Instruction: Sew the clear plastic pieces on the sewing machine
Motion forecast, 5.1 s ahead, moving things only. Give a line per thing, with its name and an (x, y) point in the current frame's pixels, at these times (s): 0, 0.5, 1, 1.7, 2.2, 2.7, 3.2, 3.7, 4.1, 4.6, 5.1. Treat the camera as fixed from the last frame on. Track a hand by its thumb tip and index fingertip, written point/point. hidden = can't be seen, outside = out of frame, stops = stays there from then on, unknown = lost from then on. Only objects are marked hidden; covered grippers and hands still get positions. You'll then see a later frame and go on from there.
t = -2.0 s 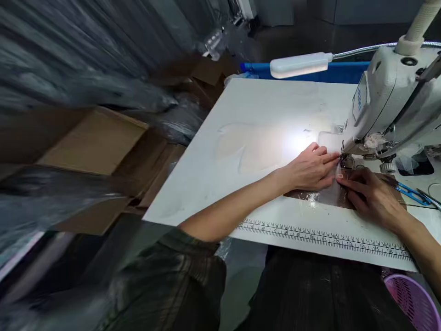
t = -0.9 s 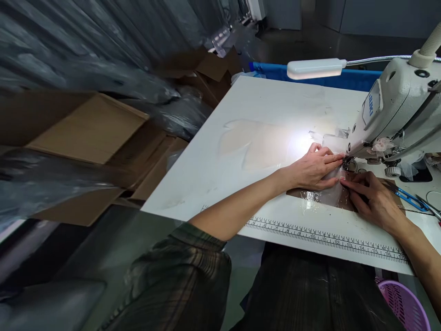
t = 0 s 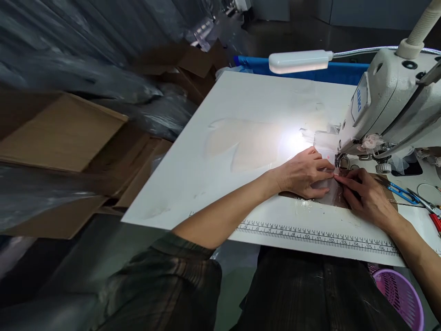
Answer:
translucent plastic piece: (326, 180) (327, 176) (328, 163) (328, 166) (328, 162) (327, 162) (327, 161) (325, 155) (325, 152) (325, 150) (324, 148)
left hand: (327, 189)/(331, 180) (331, 177)/(333, 166) (330, 172)/(329, 169) (329, 180)/(325, 183) (331, 180)/(331, 182) (329, 183)/(327, 187) (327, 187)/(326, 188) (324, 188)/(331, 180) (326, 187)/(331, 175) (327, 187)/(332, 168) (329, 187)/(333, 165)
right hand: (345, 187)/(332, 178) (343, 186)/(332, 175) (357, 175)/(346, 170) (337, 185)/(335, 184) (347, 179)/(338, 178) (344, 181)/(334, 170) (344, 184)/(332, 176) (343, 183)/(332, 172) (342, 183)/(333, 172) (345, 182)/(335, 170) (359, 161)/(350, 167)

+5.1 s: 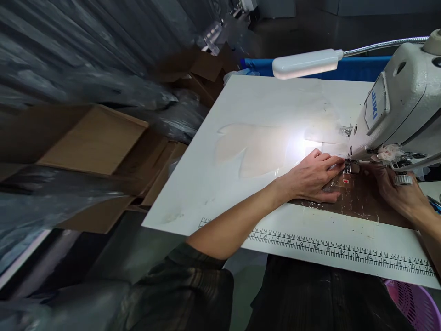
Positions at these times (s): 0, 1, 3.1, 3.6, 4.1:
translucent plastic piece: (333, 152) (329, 125) (273, 149) (273, 156) (267, 159)
left hand: (339, 194)/(343, 170) (335, 105)/(329, 113) (275, 155)/(264, 159) (273, 159)/(264, 165) unknown
right hand: (373, 167)/(362, 172) (362, 179)/(355, 168) unknown

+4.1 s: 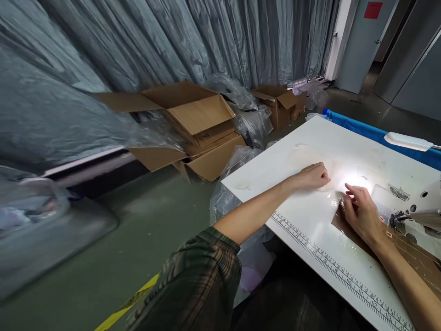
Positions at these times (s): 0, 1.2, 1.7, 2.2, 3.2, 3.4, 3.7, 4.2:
translucent plastic piece: hidden (359, 259) outside (387, 239) (377, 232) stops
right hand: (347, 196)/(341, 184) (354, 280)/(342, 230) outside/(380, 319) (407, 245)/(418, 256) (397, 243)/(383, 226) (396, 247)/(381, 230) (393, 246)/(379, 229) (401, 250)/(381, 237)

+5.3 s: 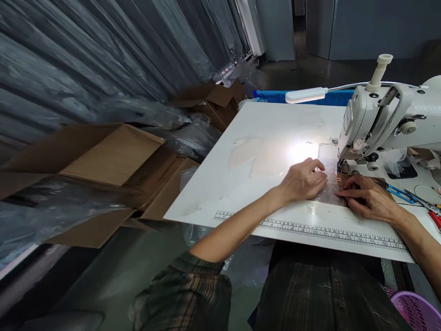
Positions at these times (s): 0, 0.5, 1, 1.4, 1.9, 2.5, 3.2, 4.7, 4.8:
translucent plastic piece: (329, 187) (328, 188) (329, 187) (329, 188) (330, 182) (329, 178) (328, 166) (326, 156) (326, 156)
left hand: (326, 176)/(321, 176) (336, 181)/(335, 171) (335, 180)/(336, 168) (335, 180)/(337, 170) (335, 185)/(332, 183) (332, 186)/(334, 176) (334, 184)/(328, 187) (333, 183)/(335, 171) (333, 183)/(335, 171)
right hand: (348, 196)/(333, 195) (346, 189)/(334, 185) (346, 188)/(333, 183) (346, 188)/(333, 184) (346, 188)/(333, 182) (346, 189)/(334, 181) (344, 185)/(334, 176) (353, 170)/(351, 177) (353, 165)/(355, 177)

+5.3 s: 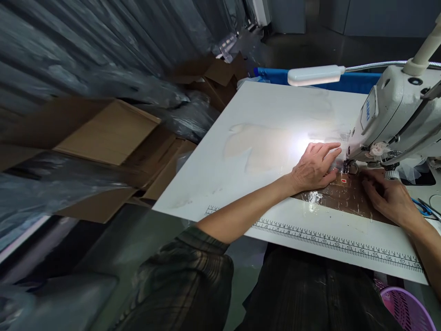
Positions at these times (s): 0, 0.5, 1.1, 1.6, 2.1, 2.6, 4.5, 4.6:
translucent plastic piece: (333, 151) (334, 135) (314, 134) (314, 136) (306, 134) (277, 155) hidden hidden
left hand: (336, 170)/(342, 155) (330, 115)/(325, 121) (307, 124)/(306, 126) (316, 127)/(314, 124) (307, 129)/(303, 113) (279, 155)/(271, 157) (334, 203)/(329, 198) (334, 201)/(333, 196)
right hand: (363, 182)/(358, 173) (363, 181)/(357, 178) (362, 181)/(355, 171) (362, 183)/(356, 170) (362, 186)/(356, 175) (363, 188)/(356, 177) (372, 179)/(371, 189) unknown

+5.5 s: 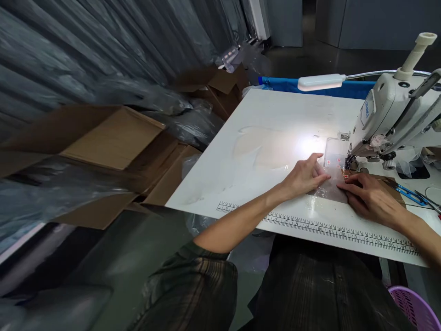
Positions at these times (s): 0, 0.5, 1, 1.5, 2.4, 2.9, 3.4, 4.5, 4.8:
left hand: (329, 178)/(325, 158) (321, 171)/(320, 156) (320, 169)/(317, 154) (320, 170)/(320, 155) (340, 178)/(334, 180) (344, 174)/(343, 169) (340, 171)/(347, 165) (342, 174)/(341, 177) (337, 186)/(340, 180)
right hand: (348, 194)/(335, 188) (353, 185)/(340, 180) (351, 187)/(339, 182) (353, 187)/(340, 180) (353, 195)/(339, 194) (353, 189)/(341, 183) (352, 187)/(340, 179) stops

